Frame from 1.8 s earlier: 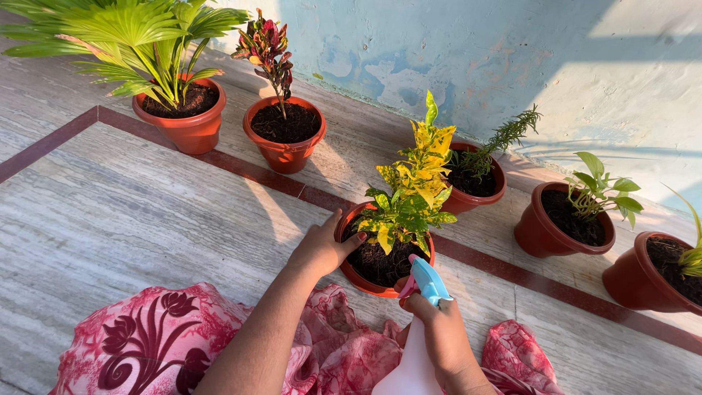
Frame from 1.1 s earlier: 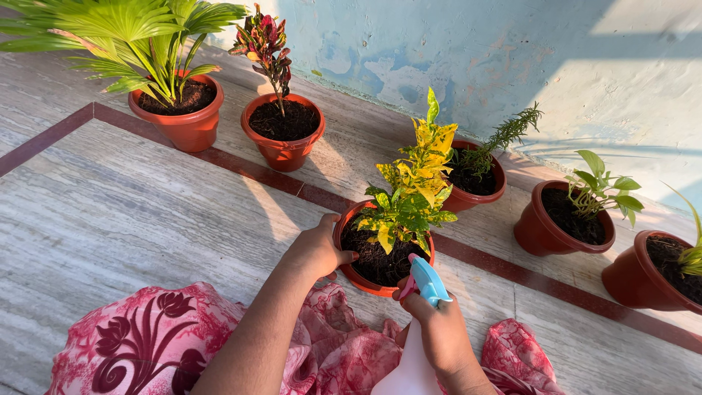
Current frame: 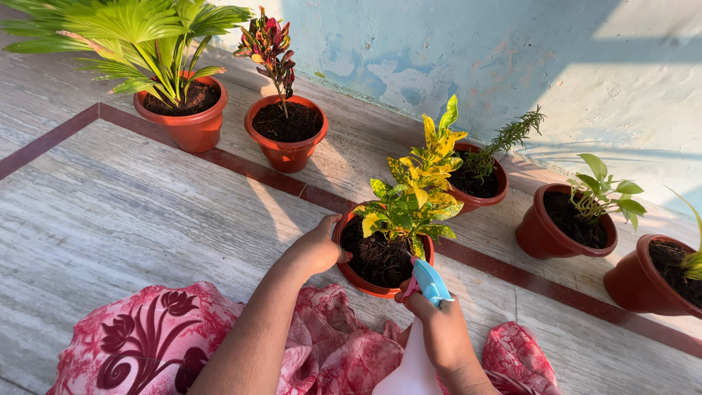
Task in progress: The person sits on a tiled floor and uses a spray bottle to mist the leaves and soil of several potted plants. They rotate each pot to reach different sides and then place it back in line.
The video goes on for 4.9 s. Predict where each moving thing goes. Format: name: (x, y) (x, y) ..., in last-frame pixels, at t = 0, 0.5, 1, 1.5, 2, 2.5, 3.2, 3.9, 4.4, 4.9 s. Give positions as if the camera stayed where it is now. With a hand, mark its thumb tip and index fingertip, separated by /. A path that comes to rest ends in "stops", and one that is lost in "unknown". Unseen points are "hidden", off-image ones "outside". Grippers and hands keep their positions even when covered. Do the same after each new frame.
left hand: (352, 259)/(336, 213) (363, 267)/(335, 220) (348, 259)/(337, 210) (361, 277)/(325, 225) (348, 255)/(326, 212) (348, 253)/(333, 218) (348, 254)/(334, 218) (351, 255)/(334, 216) (352, 256)/(332, 220) (361, 286)/(351, 275)
right hand: (408, 295)/(403, 292) (410, 299)/(401, 291) (405, 300)/(398, 291) (416, 314)/(411, 295) (428, 307)/(422, 304) (417, 294)/(409, 297) (411, 293)/(402, 292) (408, 308)/(399, 293) (419, 313)/(412, 290) (419, 312)/(416, 290)

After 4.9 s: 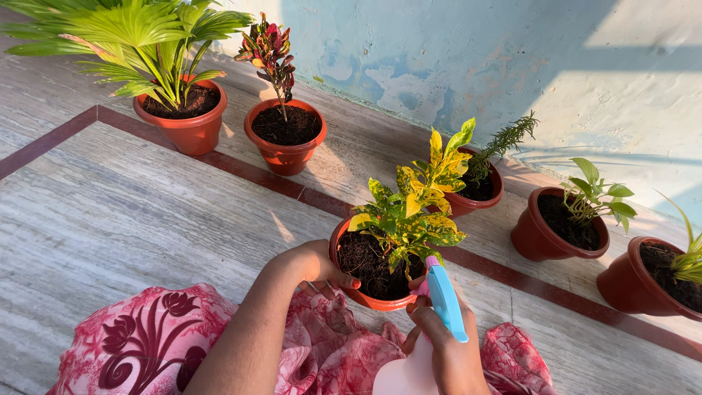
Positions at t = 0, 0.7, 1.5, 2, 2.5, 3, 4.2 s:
pale pink spray bottle with blue head: (422, 351) (439, 355) (446, 353) (435, 353) (434, 353) (446, 351) (461, 358)
left hand: (360, 288)/(349, 276) (360, 297)/(347, 270) (360, 299)/(353, 267) (374, 251)/(354, 174) (386, 260)/(368, 243) (393, 243)/(387, 203) (386, 224)/(367, 170)
right hand: (417, 312)/(413, 291) (440, 316)/(428, 289) (448, 318)/(428, 291) (424, 328)/(410, 313) (426, 320)/(417, 296) (445, 317)/(436, 292) (463, 323)/(454, 303)

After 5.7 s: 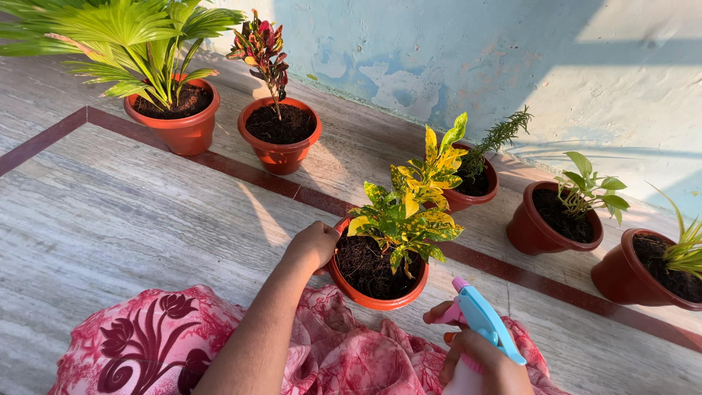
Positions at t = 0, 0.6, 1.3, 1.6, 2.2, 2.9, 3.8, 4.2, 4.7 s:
terracotta-colored pot with yellow-green croton: (382, 248) (389, 237) (387, 226) (385, 227) stops
pale pink spray bottle with blue head: (467, 364) (484, 348) (452, 333) (440, 330) (440, 336) (449, 327) (443, 330) stops
left hand: (335, 234)/(330, 238) (345, 230)/(346, 244) (345, 225)/(346, 237) (343, 227)/(342, 235) (344, 232)/(338, 233) (351, 230)/(323, 225) (356, 251)/(326, 221) (355, 255)/(325, 220) (349, 248)/(325, 213)
right hand: (464, 341)/(457, 297) (483, 311)/(467, 271) (437, 305)/(425, 284) (414, 294)/(408, 282) (417, 303)/(410, 284) (435, 291)/(429, 275) (422, 296)/(416, 279) (415, 299)/(413, 273) (420, 295)/(416, 277)

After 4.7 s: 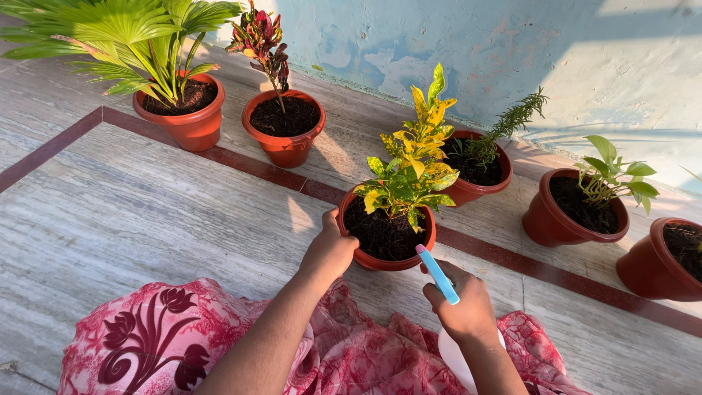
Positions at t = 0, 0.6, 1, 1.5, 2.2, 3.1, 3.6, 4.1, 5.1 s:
terracotta-colored pot with yellow-green croton: (389, 215) (385, 218) (384, 217) (377, 217) (380, 222) (378, 220) (376, 219) (371, 212) (371, 212)
left hand: (355, 241)/(331, 206) (366, 256)/(326, 240) (368, 262)/(344, 248) (333, 231)/(325, 217) (331, 227)/(313, 230) (339, 237)/(322, 210) (357, 257)/(335, 245) (350, 250)/(319, 242) (362, 261)/(334, 248)
right hand: (428, 289)/(425, 270) (437, 284)/(433, 269) (436, 283)/(433, 267) (430, 287)/(430, 267) (432, 284)/(430, 265) (429, 285)/(429, 263) (424, 287)/(424, 268) (412, 288)/(419, 262) (382, 290)/(388, 270)

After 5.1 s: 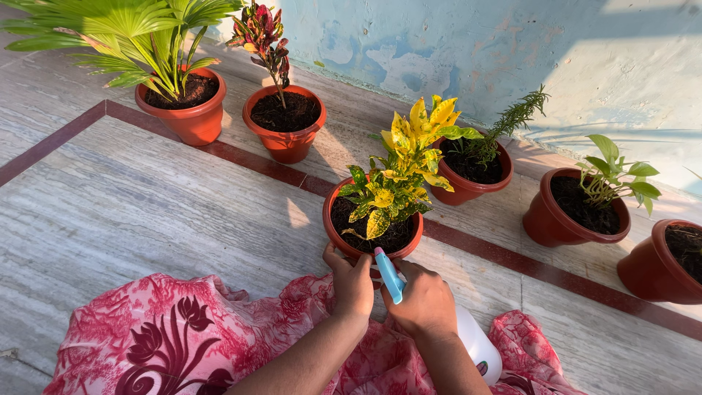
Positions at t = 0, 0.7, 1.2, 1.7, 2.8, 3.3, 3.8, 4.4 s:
left hand: (367, 257)/(339, 243) (369, 253)/(339, 237) (368, 254)/(336, 239) (369, 253)/(336, 240) (348, 234)/(346, 221) stops
right hand: (386, 286)/(393, 267) (399, 284)/(406, 264) (408, 279)/(412, 261) (412, 276)/(418, 259) (410, 283)/(414, 263) (406, 288)/(410, 266) (401, 292)/(407, 270) (397, 281)/(400, 263)

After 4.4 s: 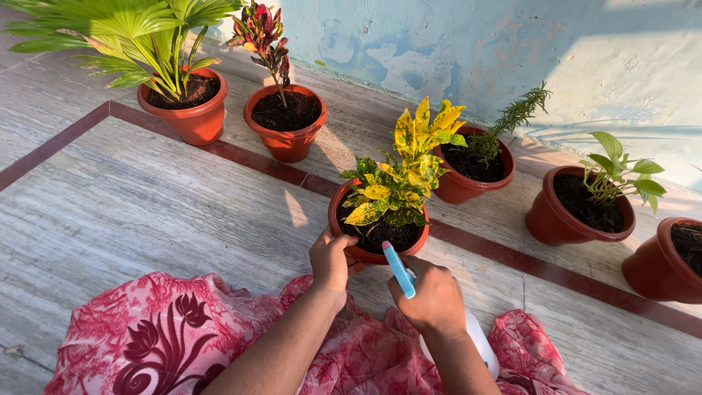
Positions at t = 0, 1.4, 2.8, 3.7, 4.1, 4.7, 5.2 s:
left hand: (349, 236)/(350, 224) (352, 237)/(347, 220) (382, 254)/(387, 225) (391, 250)/(392, 229) (389, 251)/(395, 229) (343, 212)/(339, 198) (333, 215)/(332, 208)
right hand: (397, 280)/(400, 262) (416, 281)/(423, 258) (415, 273)/(425, 246) (415, 272)/(420, 252) (413, 273)/(418, 251) (415, 269)/(418, 250) (417, 269)/(419, 248)

